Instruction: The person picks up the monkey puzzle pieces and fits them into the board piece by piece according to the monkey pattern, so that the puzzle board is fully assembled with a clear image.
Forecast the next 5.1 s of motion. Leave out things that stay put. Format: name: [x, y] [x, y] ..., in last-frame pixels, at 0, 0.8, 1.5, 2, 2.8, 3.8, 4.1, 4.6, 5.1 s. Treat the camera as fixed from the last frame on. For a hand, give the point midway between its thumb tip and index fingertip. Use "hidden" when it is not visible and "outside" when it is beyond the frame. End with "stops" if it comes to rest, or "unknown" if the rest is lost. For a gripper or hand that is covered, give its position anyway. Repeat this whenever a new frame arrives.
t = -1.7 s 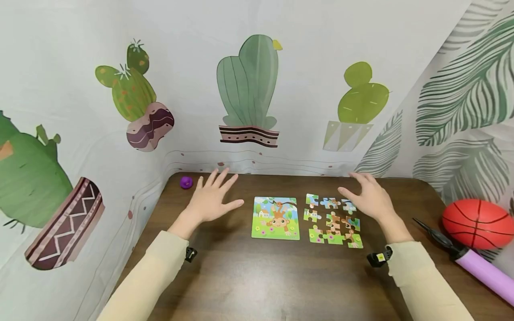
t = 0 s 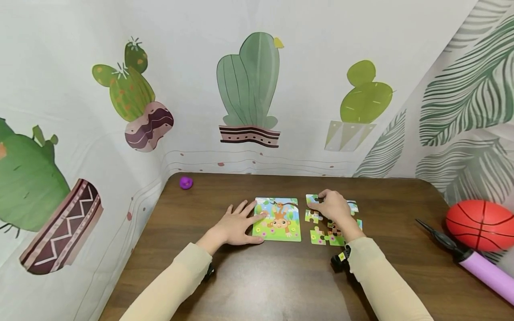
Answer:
sky and leaf corner puzzle piece: [312, 200] [311, 199] [312, 201] [296, 200] [263, 205] stops
right hand: [315, 200] [314, 199] [317, 196] [300, 195] [272, 202] [275, 202] [292, 200] [330, 199] [337, 202]

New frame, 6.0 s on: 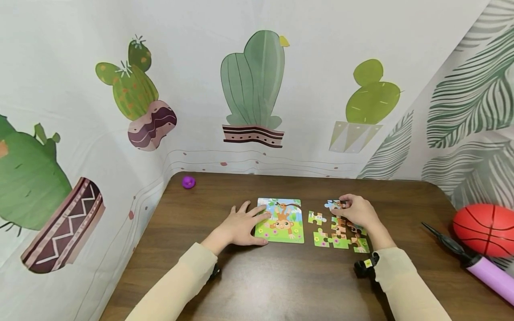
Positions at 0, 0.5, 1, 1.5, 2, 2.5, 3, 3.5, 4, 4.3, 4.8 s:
blue edge puzzle piece with branch: [333, 205] [331, 205] [330, 204] [330, 205] [331, 205] [328, 202] [311, 199] [286, 204] [274, 204] stops
right hand: [337, 205] [337, 206] [337, 206] [336, 204] [337, 204] [337, 200] [320, 196] [295, 199] [283, 201] stops

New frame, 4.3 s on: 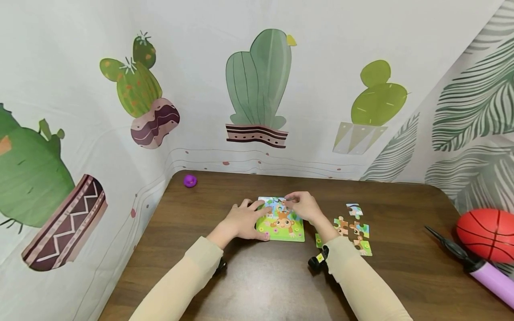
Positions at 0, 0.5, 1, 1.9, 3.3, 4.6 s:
left hand: [273, 223] [274, 223] [274, 222] [277, 224] [283, 225] [287, 225]
right hand: [285, 202] [284, 202] [290, 201] [333, 197] [355, 208] [359, 207]

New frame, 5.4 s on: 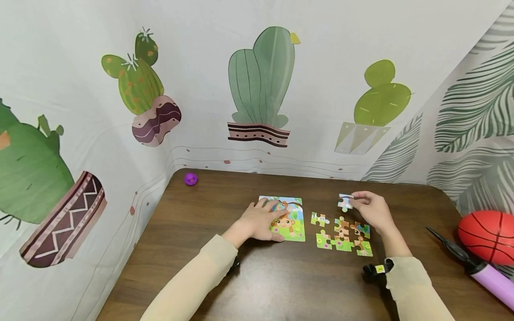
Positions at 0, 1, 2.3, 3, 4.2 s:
pale blue corner puzzle piece with curved tail: [345, 202] [294, 204] stops
right hand: [352, 197] [300, 201] [315, 202] [323, 218] [325, 221]

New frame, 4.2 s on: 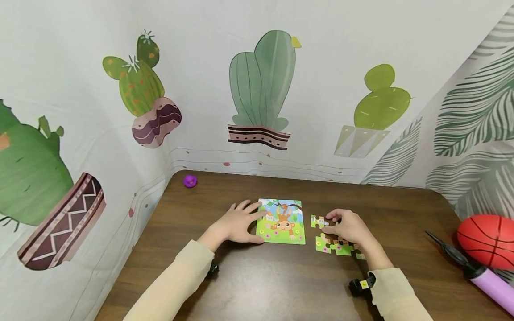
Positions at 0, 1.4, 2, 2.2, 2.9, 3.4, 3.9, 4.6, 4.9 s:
green and white edge puzzle piece: [318, 221] [317, 222] [317, 222] [316, 221] [298, 217] [271, 218] stops
right hand: [325, 224] [323, 224] [324, 222] [324, 220] [306, 216] [280, 218] [274, 217] [279, 216] [285, 216]

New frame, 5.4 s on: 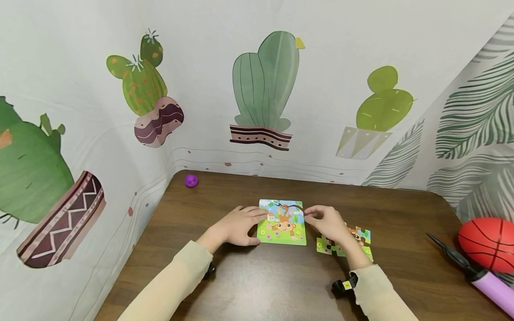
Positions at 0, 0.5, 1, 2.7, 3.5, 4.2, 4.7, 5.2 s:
monkey face center puzzle piece: [342, 230] [342, 230] [342, 230] [342, 230] [339, 228] [336, 228] [321, 224] [296, 224]
right hand: [306, 216] [335, 219] [347, 229] [344, 234] [343, 232] [340, 224] [324, 220] [301, 218]

